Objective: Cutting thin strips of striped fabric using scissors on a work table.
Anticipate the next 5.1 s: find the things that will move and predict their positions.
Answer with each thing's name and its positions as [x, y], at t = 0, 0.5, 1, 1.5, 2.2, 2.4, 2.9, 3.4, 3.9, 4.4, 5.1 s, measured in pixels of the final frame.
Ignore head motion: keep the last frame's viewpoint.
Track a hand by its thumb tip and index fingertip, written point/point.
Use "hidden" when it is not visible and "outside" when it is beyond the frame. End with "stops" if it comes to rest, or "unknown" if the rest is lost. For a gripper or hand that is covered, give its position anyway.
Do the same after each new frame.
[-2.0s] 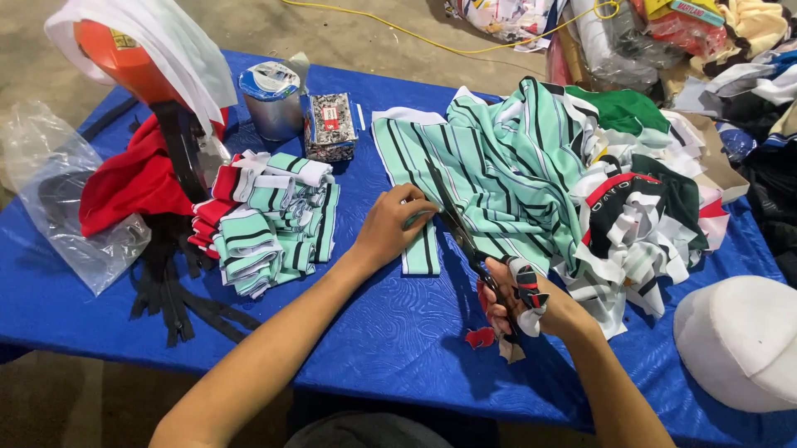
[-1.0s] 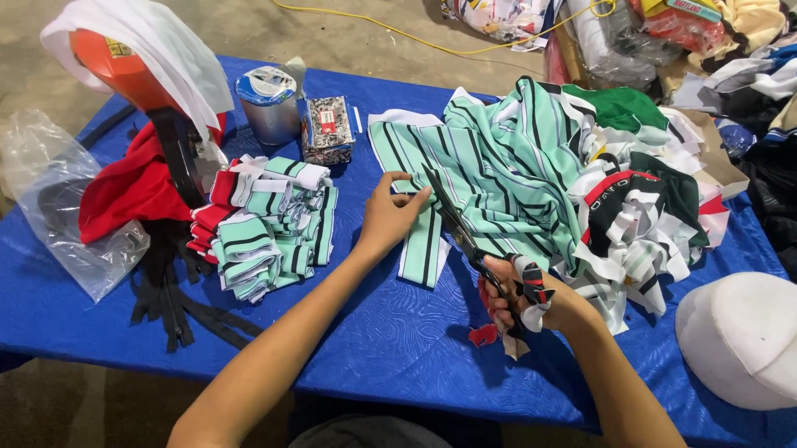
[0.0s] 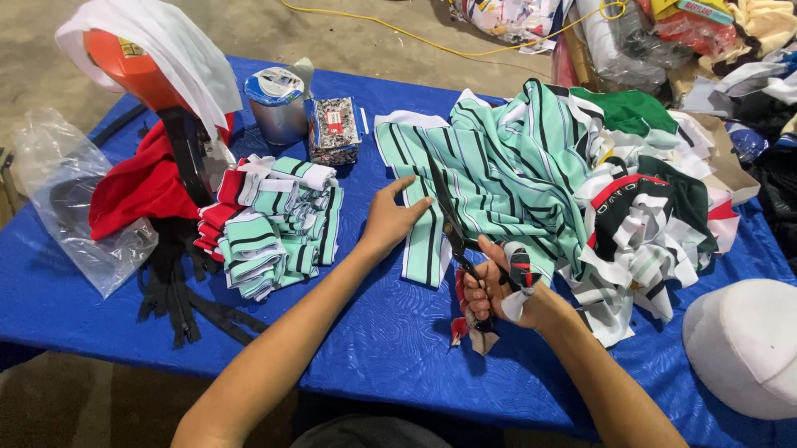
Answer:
left hand: [428, 199]/[414, 175] [435, 200]/[415, 163] [434, 202]/[413, 163] [435, 205]/[411, 164] [438, 205]/[412, 164] [438, 205]/[413, 162] [442, 207]/[416, 161] [439, 210]/[416, 167] [442, 213]/[418, 169] [434, 195]/[419, 171] [423, 178]/[414, 154]
right hand: [490, 235]/[469, 286] [491, 235]/[469, 284] [496, 240]/[468, 284] [497, 244]/[467, 288] [489, 253]/[473, 287] [489, 255]/[479, 283] [495, 255]/[472, 285] [487, 249]/[474, 281] stops

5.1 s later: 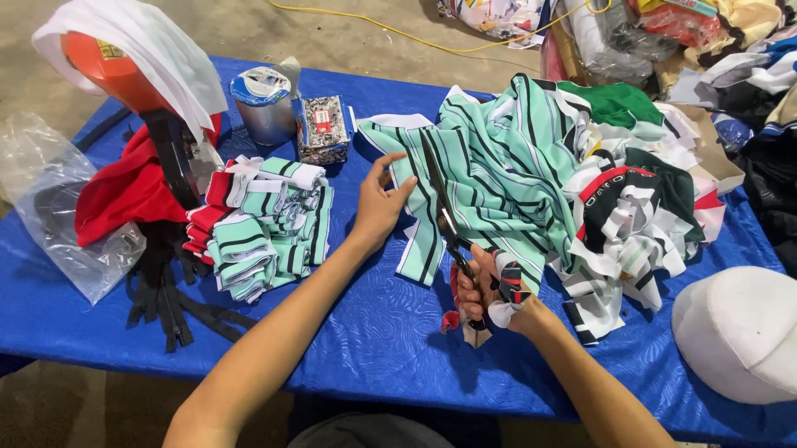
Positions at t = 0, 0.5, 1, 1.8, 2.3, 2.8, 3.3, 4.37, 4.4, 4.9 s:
left hand: [412, 176]/[402, 152] [417, 183]/[400, 154] [422, 189]/[395, 147] [423, 191]/[393, 147] [421, 194]/[394, 151] [426, 197]/[396, 148] [426, 198]/[397, 148] [408, 176]/[394, 154] [405, 171]/[393, 152] [408, 182]/[392, 150]
right hand: [478, 245]/[468, 283] [484, 244]/[463, 282] [484, 249]/[465, 287] [488, 252]/[468, 286] [492, 252]/[471, 284] [493, 251]/[469, 280] [479, 250]/[467, 284] [461, 272]/[477, 312] [458, 275]/[473, 315] [489, 243]/[468, 286]

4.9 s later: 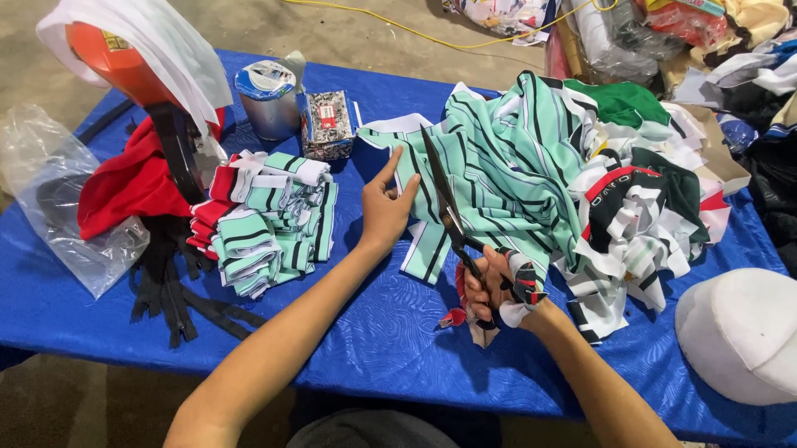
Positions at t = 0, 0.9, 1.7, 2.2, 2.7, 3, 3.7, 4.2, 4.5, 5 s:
left hand: [413, 180]/[398, 147] [417, 178]/[408, 160] [419, 181]/[399, 145] [423, 186]/[399, 146] [424, 185]/[400, 145] [424, 186]/[400, 147] [424, 186]/[399, 145] [383, 145]/[390, 155] [390, 150]/[383, 152] [387, 166]/[396, 146]
right hand: [493, 242]/[472, 284] [477, 252]/[473, 296] [485, 247]/[473, 293] [490, 245]/[472, 289] [472, 269]/[485, 311] [496, 264]/[471, 293] [478, 251]/[481, 291] [473, 269]/[469, 292] [475, 261]/[468, 294] [486, 250]/[478, 288]

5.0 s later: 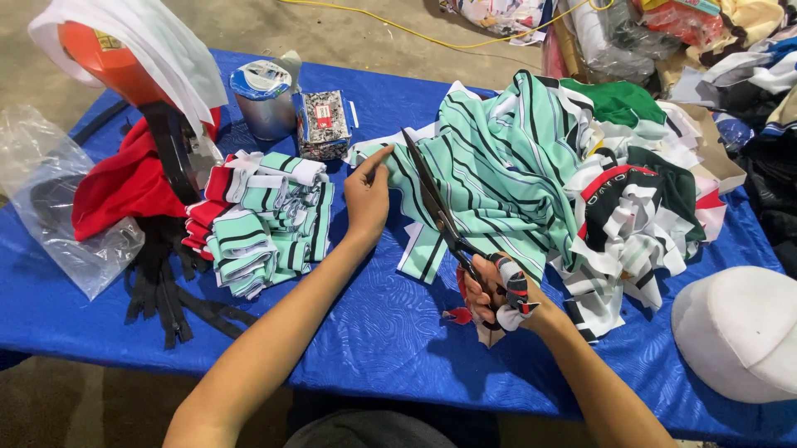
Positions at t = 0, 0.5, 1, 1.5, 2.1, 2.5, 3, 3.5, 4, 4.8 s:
left hand: [384, 165]/[393, 145] [408, 178]/[384, 143] [408, 180]/[382, 145] [407, 180]/[382, 145] [408, 182]/[382, 146] [410, 183]/[383, 146] [410, 183]/[384, 144] [417, 183]/[385, 136] [419, 185]/[387, 138] [410, 176]/[387, 138]
right hand: [484, 250]/[476, 287] [482, 245]/[481, 288] [482, 250]/[482, 286] [483, 253]/[485, 286] [477, 279]/[476, 288] [487, 250]/[487, 285] [478, 252]/[484, 287] [479, 251]/[483, 285] [486, 253]/[486, 287] [475, 255]/[483, 292]

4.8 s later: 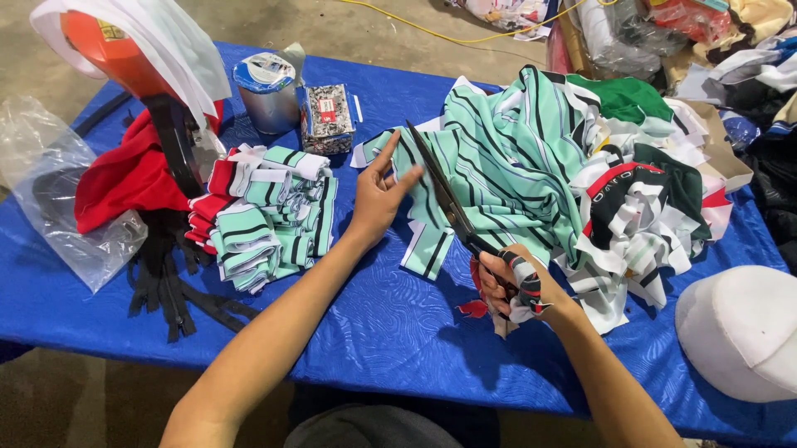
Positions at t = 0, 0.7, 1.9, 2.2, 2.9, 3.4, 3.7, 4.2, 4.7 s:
left hand: [415, 171]/[392, 133] [408, 165]/[384, 134] [412, 175]/[384, 130] [415, 176]/[386, 130] [428, 183]/[395, 126] [423, 183]/[394, 132] [403, 156]/[392, 131] [404, 164]/[381, 135] [411, 173]/[382, 131]

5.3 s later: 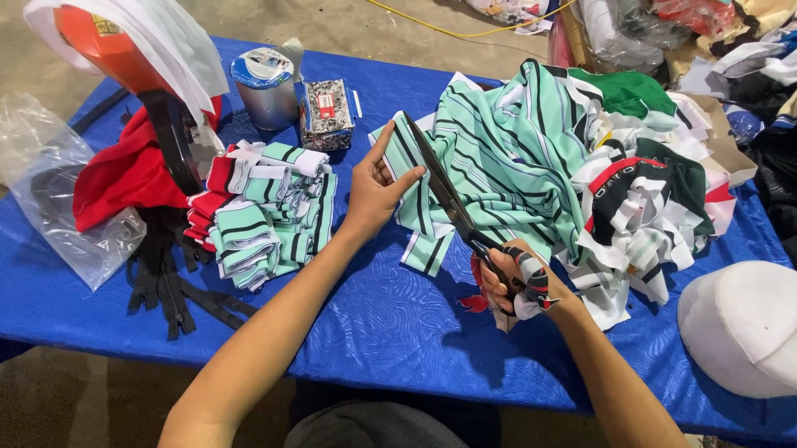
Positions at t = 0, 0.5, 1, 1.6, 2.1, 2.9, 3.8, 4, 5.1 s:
left hand: [413, 172]/[384, 126] [421, 170]/[387, 117] [429, 173]/[392, 115] [427, 178]/[391, 124] [432, 178]/[394, 120] [431, 188]/[398, 132] [394, 151]/[372, 129] [406, 153]/[374, 114] [419, 167]/[388, 114]

